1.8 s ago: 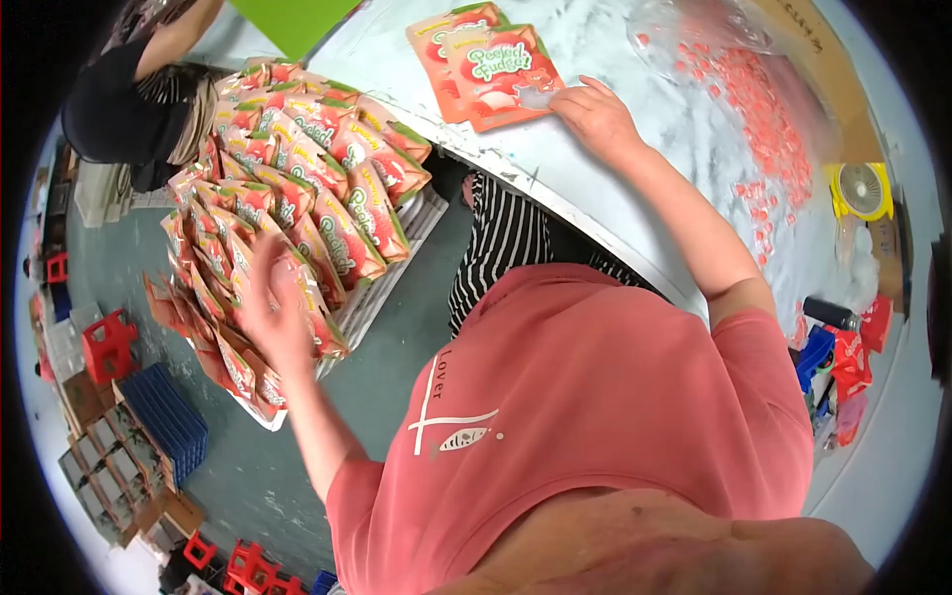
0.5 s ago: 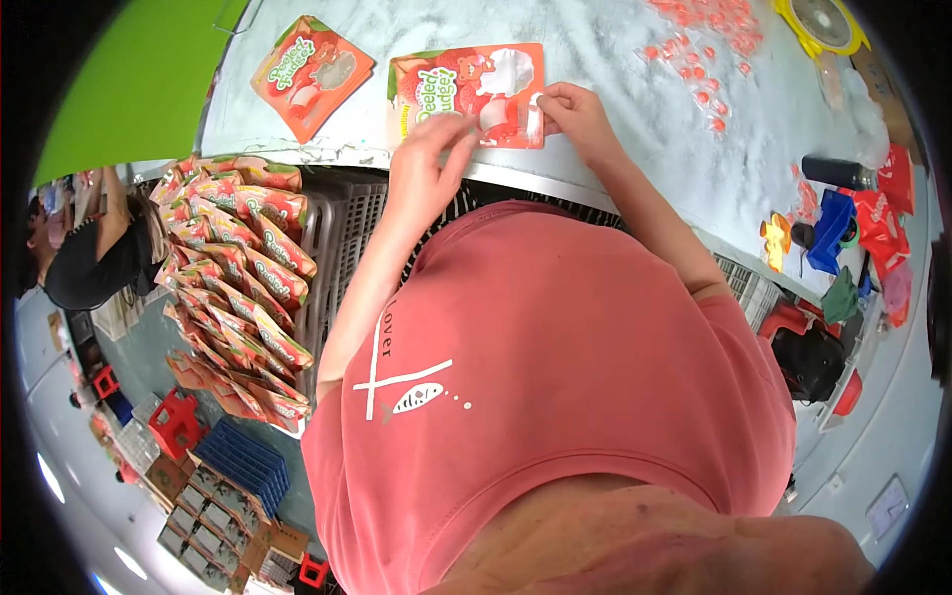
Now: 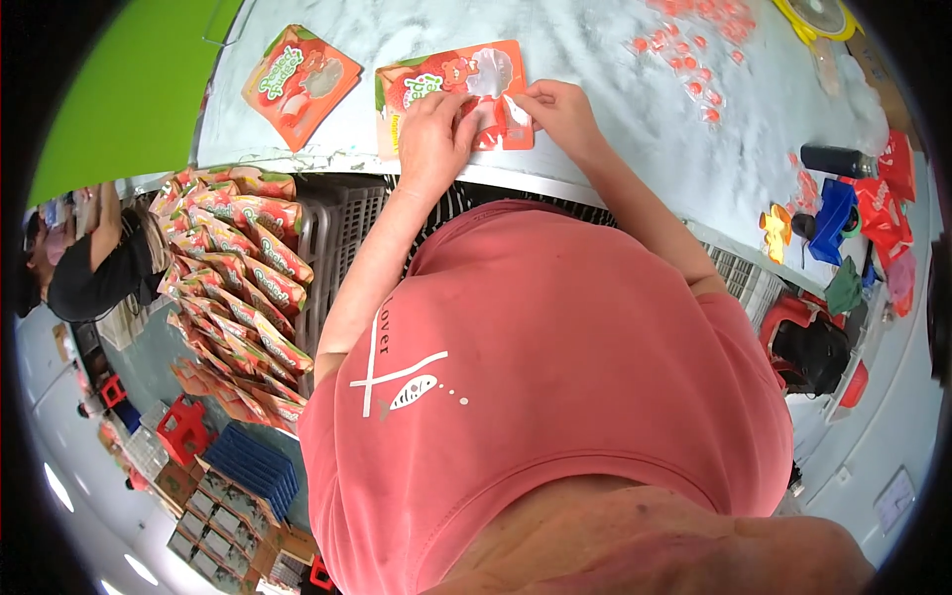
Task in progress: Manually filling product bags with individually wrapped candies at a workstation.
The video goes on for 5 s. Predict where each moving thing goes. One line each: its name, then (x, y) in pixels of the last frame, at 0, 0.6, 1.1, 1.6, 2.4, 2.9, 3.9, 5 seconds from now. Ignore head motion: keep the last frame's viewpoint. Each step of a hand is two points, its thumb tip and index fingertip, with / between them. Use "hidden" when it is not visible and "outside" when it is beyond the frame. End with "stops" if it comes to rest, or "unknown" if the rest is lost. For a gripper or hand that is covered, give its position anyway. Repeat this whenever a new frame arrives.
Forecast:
orange Peeled Fudge pouch: (452, 98) (471, 132) (446, 106) (470, 69) (465, 126) (482, 112) (480, 89) (462, 92)
left hand: (476, 114)/(468, 95) (471, 102)/(469, 114) (499, 100)/(494, 115) (443, 93)/(448, 85) (506, 121)/(493, 127) (490, 115)/(496, 128) (513, 108)/(513, 116) (486, 128)/(475, 131)
right hand: (518, 99)/(519, 105) (510, 104)/(520, 115) (515, 96)/(515, 78) (536, 118)/(530, 90) (521, 129)/(527, 133) (520, 113)/(535, 116) (523, 126)/(516, 103) (517, 126)/(523, 119)

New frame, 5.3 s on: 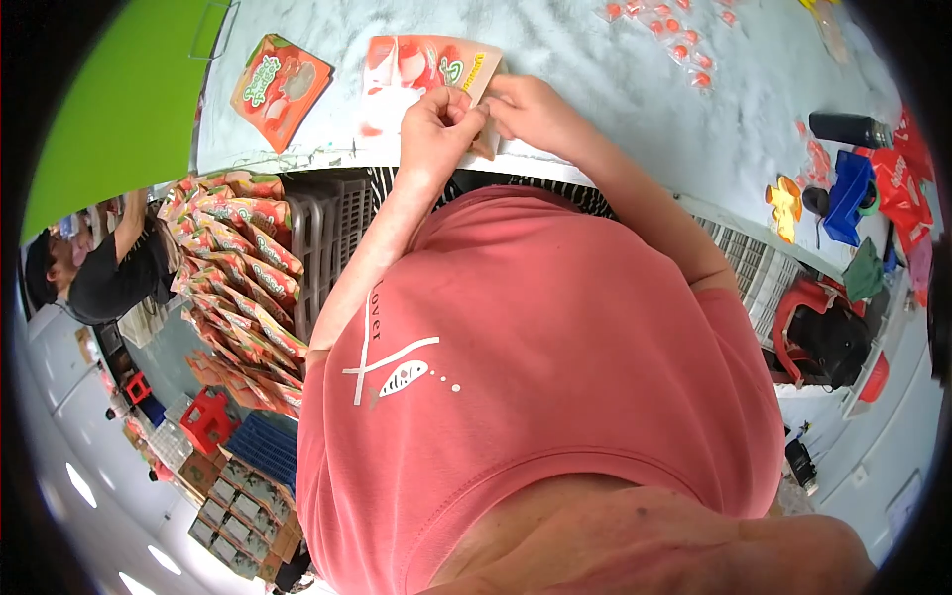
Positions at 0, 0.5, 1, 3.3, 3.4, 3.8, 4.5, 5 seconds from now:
orange Peeled Fudge pouch: (428, 86) (462, 98) (483, 135) (418, 179) (416, 180) (420, 179) (426, 183) (426, 189)
handful of wrapped red candies: hidden hidden hidden (524, 26) (524, 26) (524, 26) (507, 15) (505, 17)
left hand: (482, 112)/(469, 112) (523, 132)/(512, 139) (521, 158)/(524, 99) (388, 183)/(389, 178) (385, 185)/(386, 180) (390, 180)/(392, 175) (399, 187)/(399, 181) (396, 193)/(396, 187)
right hand: (484, 106)/(478, 107) (488, 118)/(474, 112) (496, 123)/(474, 113) outside outside outside (504, 16)/outside (526, 17)/(528, 2)

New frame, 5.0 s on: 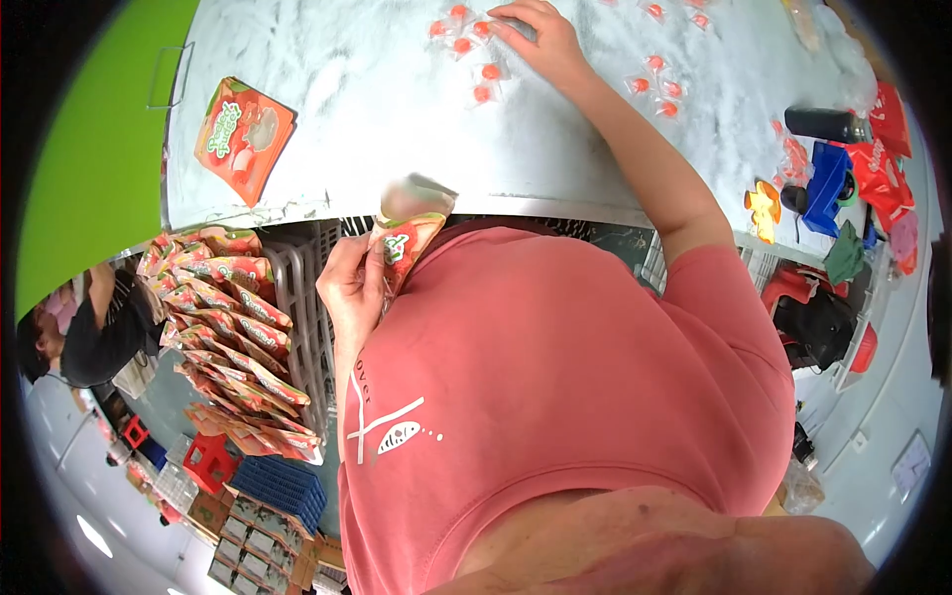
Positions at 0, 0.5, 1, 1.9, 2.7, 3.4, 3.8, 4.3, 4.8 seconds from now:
handful of wrapped red candies: hidden hidden hidden hidden hidden (605, 70) (625, 78) (623, 105) (586, 109)
handful of wrapped red candies: (467, 42) (466, 37) (431, 55) (402, 85) stops
right hand: (489, 40)/(490, 23) (486, 41)/(490, 21) (398, 66)/(383, 50) (573, 85)/(574, 50) (573, 13)/outside (650, 79)/(651, 58) (656, 109)/(660, 95) (593, 76)/(592, 58) (657, 118)/(652, 98)

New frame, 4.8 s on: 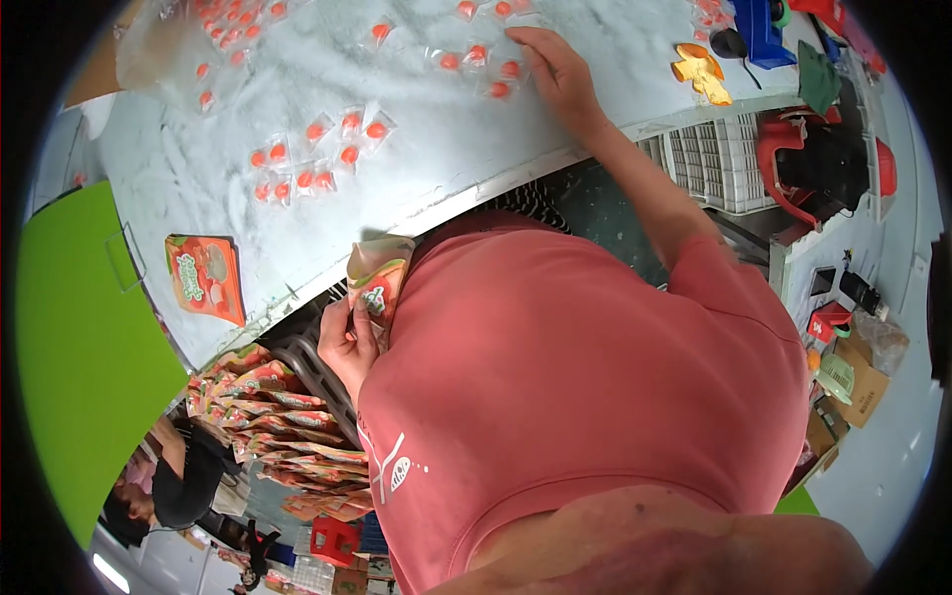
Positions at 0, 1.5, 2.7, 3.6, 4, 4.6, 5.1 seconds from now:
orange Peeled Fudge pouch: (378, 289) (382, 287) (377, 289) (378, 286) (378, 287) (328, 284) (310, 266)
handful of wrapped red candies: (482, 68) (482, 68) (482, 68) (482, 68) (425, 102) (350, 140) (339, 143)
left hand: (356, 304)/(357, 299) (360, 305)/(360, 298) (357, 305)/(358, 301) (359, 306)/(361, 304) (355, 305)/(352, 299) (311, 310)/(304, 299) (293, 290)/(285, 278)
right hand: (530, 48)/(513, 32) (418, 26)/(388, 23) (510, 80)/(491, 61) (497, 63)/(481, 52) (418, 132)/(398, 66) (346, 172)/(303, 131) (343, 157)/(327, 152)

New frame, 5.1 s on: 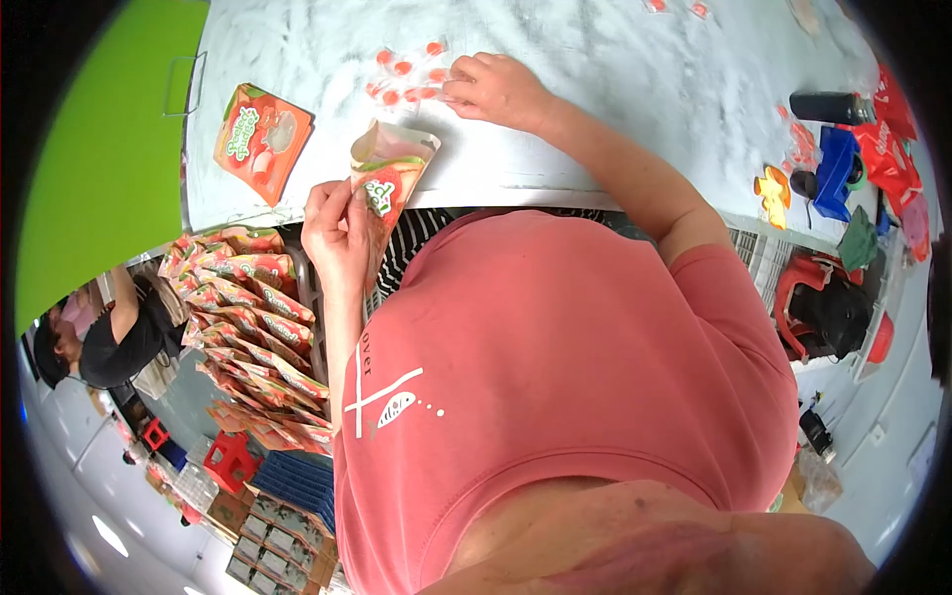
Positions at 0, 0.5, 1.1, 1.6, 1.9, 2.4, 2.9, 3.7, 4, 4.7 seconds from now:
orange Peeled Fudge pouch: (387, 178) (418, 144) (442, 131) (430, 158) (413, 156) (428, 175) (377, 162) (302, 177) (330, 131) (430, 99)
handful of wrapped red candies: (405, 76) (405, 76) (405, 76) (405, 76) (405, 76) (405, 76) (405, 76) (422, 121) (448, 59) (429, 24)
left hand: (358, 192)/(356, 178) (388, 144)/(387, 122) (415, 128)/(412, 104) (356, 156)/(358, 139) (426, 162)/(425, 132) (436, 127)/(460, 109) (350, 145)/(354, 128) (270, 202)/(266, 196) (312, 153)/(307, 145) (413, 70)/(409, 58)
right hand: (458, 103)/(447, 91) (459, 95)/(456, 87) (424, 45)/(435, 46) (479, 109)/(477, 53) (469, 106)/(460, 67) (499, 107)/(487, 92) (450, 79)/(433, 53) (418, 140)/(398, 112) (420, 82)/(422, 69) (390, 3)/outside

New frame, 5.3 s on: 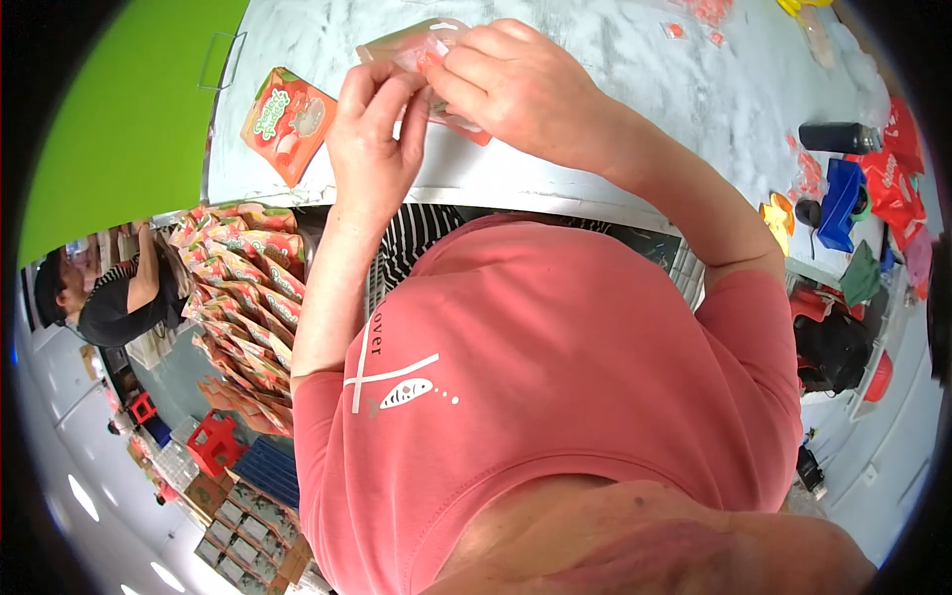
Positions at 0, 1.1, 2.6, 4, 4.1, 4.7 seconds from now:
orange Peeled Fudge pouch: (422, 77) (434, 143) (448, 191) (386, 223) (364, 250) (264, 458)
left hand: (425, 93)/(423, 80) (397, 131)/(408, 118) (430, 163)/(436, 163) (341, 247)/(365, 240) (323, 275)/(346, 267) (246, 486)/(250, 480)
right hand: (457, 100)/(433, 79) (478, 182)/(450, 151) (456, 165)/(471, 150) (404, 177)/(417, 173) (371, 198)/(389, 194) (342, 251)/(348, 253)

